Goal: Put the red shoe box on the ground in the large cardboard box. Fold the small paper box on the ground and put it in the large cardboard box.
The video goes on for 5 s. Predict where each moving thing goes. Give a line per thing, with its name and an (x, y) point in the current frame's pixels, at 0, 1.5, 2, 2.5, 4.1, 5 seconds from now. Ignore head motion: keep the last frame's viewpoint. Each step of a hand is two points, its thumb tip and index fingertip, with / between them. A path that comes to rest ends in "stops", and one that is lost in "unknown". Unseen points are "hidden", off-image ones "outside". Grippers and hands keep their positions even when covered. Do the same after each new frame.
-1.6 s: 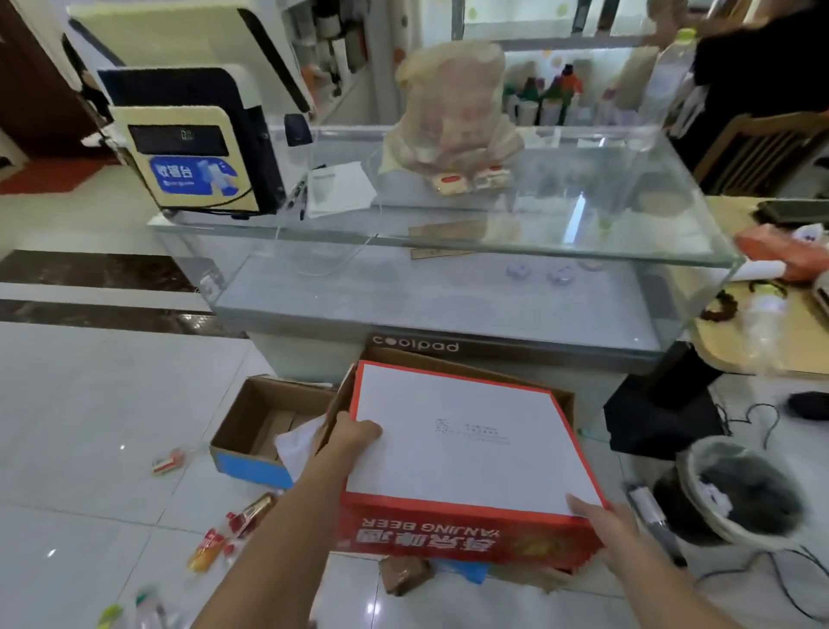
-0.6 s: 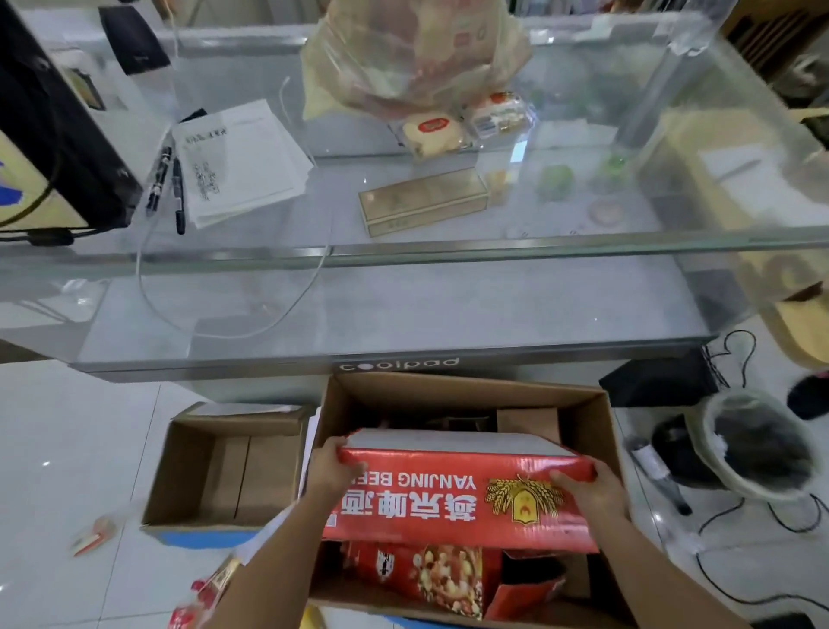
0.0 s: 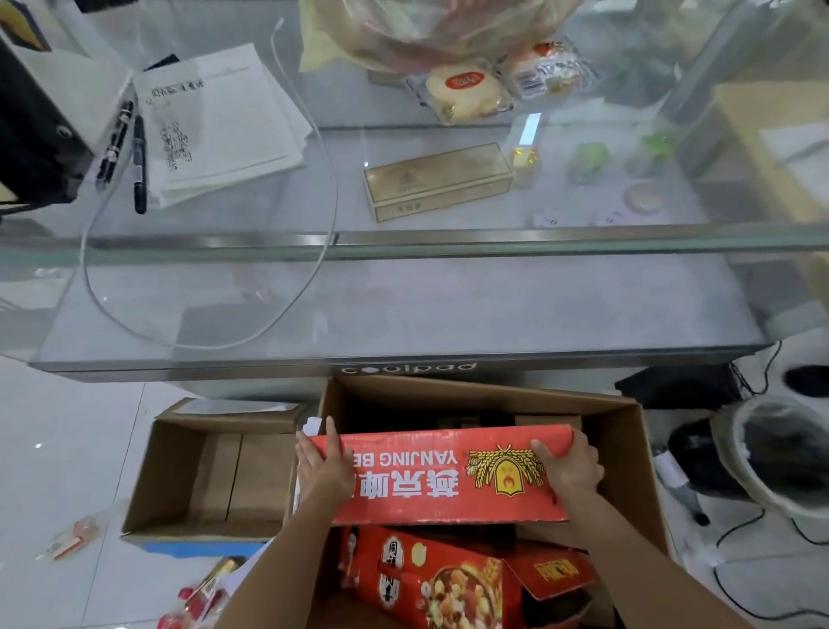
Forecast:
red Yanjing beer box: (440, 476) (455, 464) stops
left hand: (351, 444)/(327, 415) outside outside outside outside outside
right hand: (533, 438)/(568, 428) outside outside outside outside outside

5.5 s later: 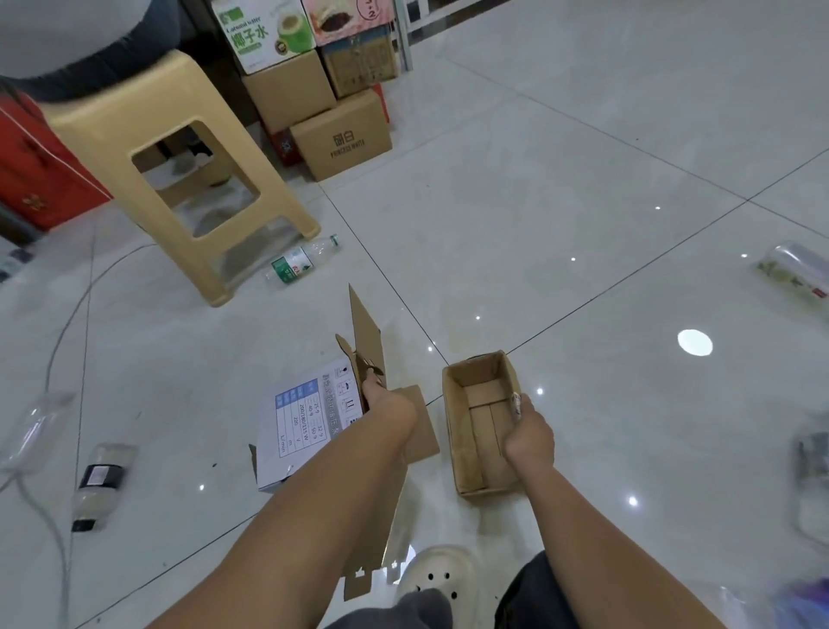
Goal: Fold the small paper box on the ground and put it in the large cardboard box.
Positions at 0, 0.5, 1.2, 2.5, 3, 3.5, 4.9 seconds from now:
small brown flapless cardboard box: (483, 425) (492, 421) (707, 387) hidden hidden hidden hidden
small white-and-blue carton with brown flaps: (332, 414) (347, 406) (596, 247) hidden hidden hidden hidden
right hand: (518, 432)/(521, 392) (525, 429)/(538, 397) (716, 405)/(724, 410) unknown

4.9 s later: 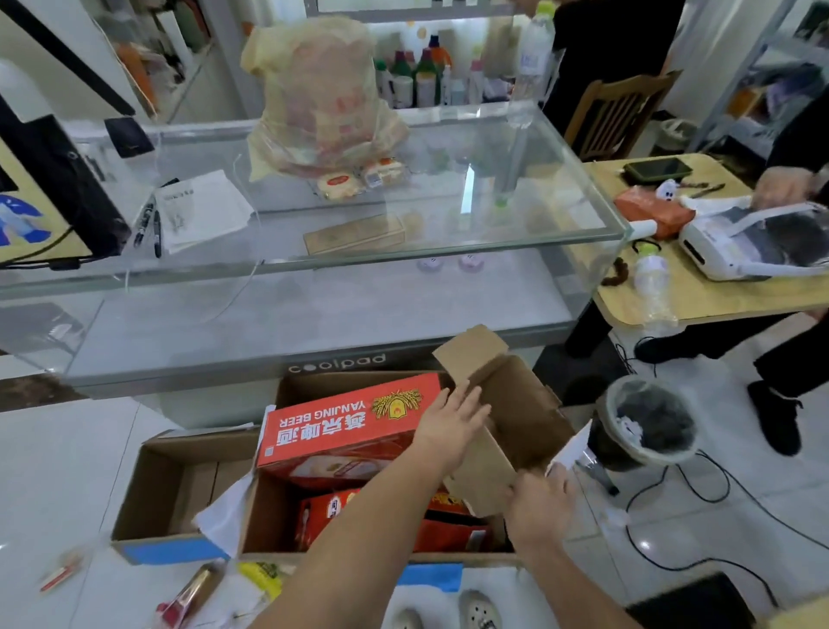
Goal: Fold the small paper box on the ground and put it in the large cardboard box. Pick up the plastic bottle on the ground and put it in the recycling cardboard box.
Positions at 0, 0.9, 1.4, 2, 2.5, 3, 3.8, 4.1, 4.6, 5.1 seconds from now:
small white-and-blue carton with brown flaps: (512, 421) (490, 413) (510, 427) (476, 420) (456, 432) (452, 454) hidden hidden hidden hidden
small yellow-orange drink bottle: (269, 628) (269, 628) (269, 628) (269, 628) (269, 628) (269, 628) (269, 628) (269, 628) (269, 628) outside
left hand: (453, 436)/(490, 397) (487, 416)/(502, 414) (472, 439)/(498, 429) (425, 443)/(444, 410) (374, 442)/(367, 396) (175, 565)/(133, 520) outside outside outside outside
right hand: (512, 484)/(514, 484) (486, 464)/(496, 480) (485, 483)/(490, 498) (460, 478)/(462, 478) (425, 444)/(428, 435) (251, 526)/(236, 463) outside outside outside outside

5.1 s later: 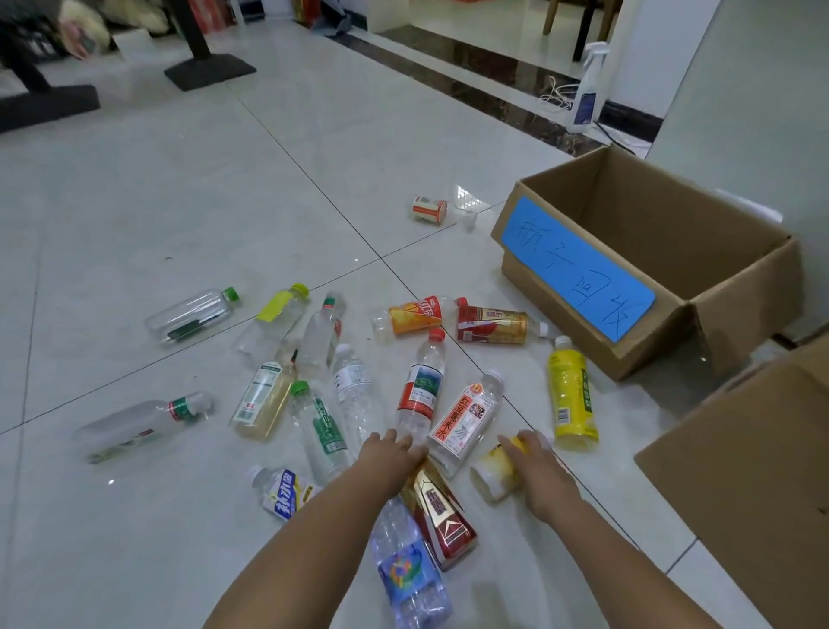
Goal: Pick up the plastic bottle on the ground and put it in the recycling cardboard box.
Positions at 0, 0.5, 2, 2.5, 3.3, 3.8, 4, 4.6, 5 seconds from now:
gold and dark red tea bottle: (438, 512) (439, 510) (621, 218) (627, 241) stops
small yellow-orange drink bottle: (503, 468) (515, 490) (698, 237) hidden hidden hidden hidden hidden hidden
bright yellow bottle with white cap: (570, 393) (570, 393) (570, 393) (570, 393) (548, 439) (570, 453) (569, 447) (563, 440) (562, 394)
clear bottle with white and orange label: (465, 420) (465, 420) (465, 420) (465, 420) (465, 420) (490, 428) (488, 429) (489, 432) (487, 417)
left hand: (398, 480)/(422, 441) (397, 470)/(399, 448) (642, 204)/(626, 221) (532, 378)/(513, 337) (470, 388)/(486, 345) (463, 396)/(475, 357) (460, 399)/(469, 369) (468, 400)/(479, 371) (454, 403)/(473, 361)
right hand: (523, 476)/(501, 431) (525, 539)/(544, 505) (650, 219)/(646, 238) (575, 392)/(573, 405) (546, 444)/(545, 392) (605, 435)/(601, 398) (602, 433)/(599, 398) (535, 445)/(581, 441) (545, 399)/(571, 391)

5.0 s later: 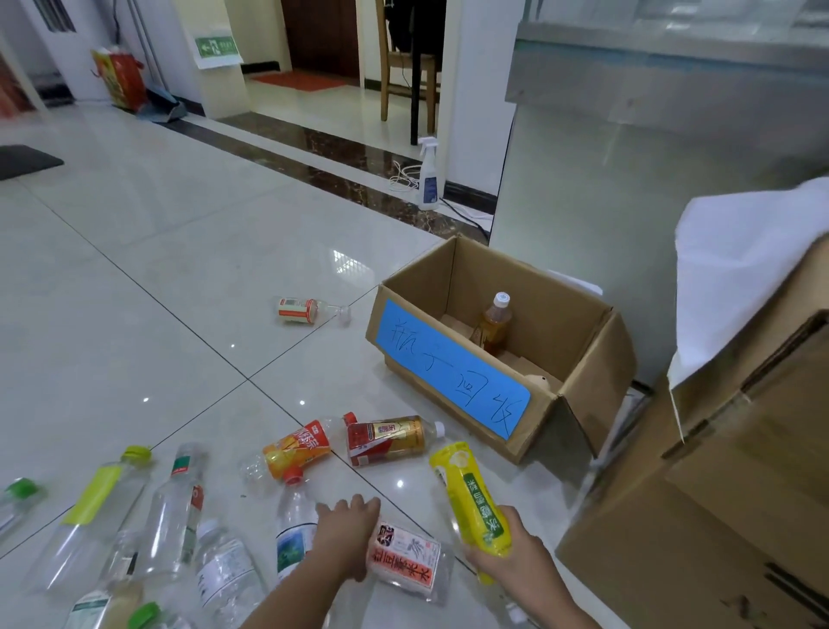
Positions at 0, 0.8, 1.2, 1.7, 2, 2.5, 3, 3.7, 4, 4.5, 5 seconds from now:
bright yellow bottle with white cap: (474, 506) (553, 350) stops
clear bottle with white and orange label: (404, 559) (512, 339) stops
orange-label bottle with red cap: (295, 450) (295, 450) (295, 450) (295, 450) (300, 437) (309, 447) (323, 389) (469, 321) hidden hidden hidden
gold and dark red tea bottle: (389, 438) (389, 438) (389, 438) (389, 438) (385, 435) (381, 444) (393, 386) (485, 349) hidden hidden hidden
red-capped water bottle: (295, 534) (295, 534) (295, 534) (295, 534) (295, 534) (295, 534) (295, 534) (295, 534) (295, 534) (334, 572) (332, 565)
left hand: (362, 566)/(374, 498) (455, 408)/(422, 367) (356, 486)/(324, 444) (324, 471)/(308, 415) (301, 471)/(294, 421) (306, 474)/(290, 434) (337, 416)/(300, 411) (464, 349)/(423, 319) (383, 418)/(358, 384) (288, 553)/(332, 494) (293, 548)/(329, 493)
right hand: (458, 547)/(482, 520) (535, 391)/(557, 397) (425, 449)/(446, 425) (422, 459)/(433, 417) (423, 453)/(419, 403) (406, 478)/(418, 464) (397, 435)/(398, 440) (484, 374)/(480, 402) (435, 446)/(440, 463) (322, 595)/(358, 556) (335, 595)/(355, 544)

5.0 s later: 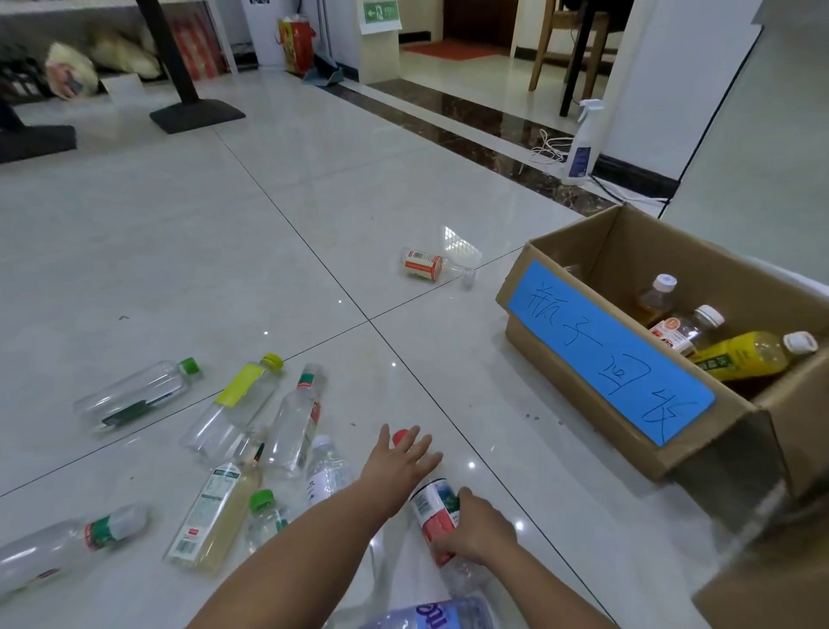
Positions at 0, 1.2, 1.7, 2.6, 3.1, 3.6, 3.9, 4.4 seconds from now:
red-capped water bottle: (437, 515) (414, 470) (422, 470) (545, 331) (640, 299) (640, 299) hidden hidden
blue-purple Ganten water bottle: (434, 616) (434, 618) (466, 570) (574, 377) (693, 337) hidden hidden hidden
left hand: (394, 487)/(436, 445) (370, 476)/(374, 440) (380, 482)/(381, 447) (523, 386)/(493, 360) (541, 376)/(522, 304) (270, 496)/(206, 456) (251, 536)/(164, 558) (302, 540)/(257, 576)
right hand: (430, 545)/(453, 504) (469, 616)/(444, 571) (504, 548)/(483, 488) (542, 393)/(580, 388) (646, 357)/(723, 347) (347, 480)/(402, 472) (309, 536)/(367, 517) (311, 548)/(357, 530)

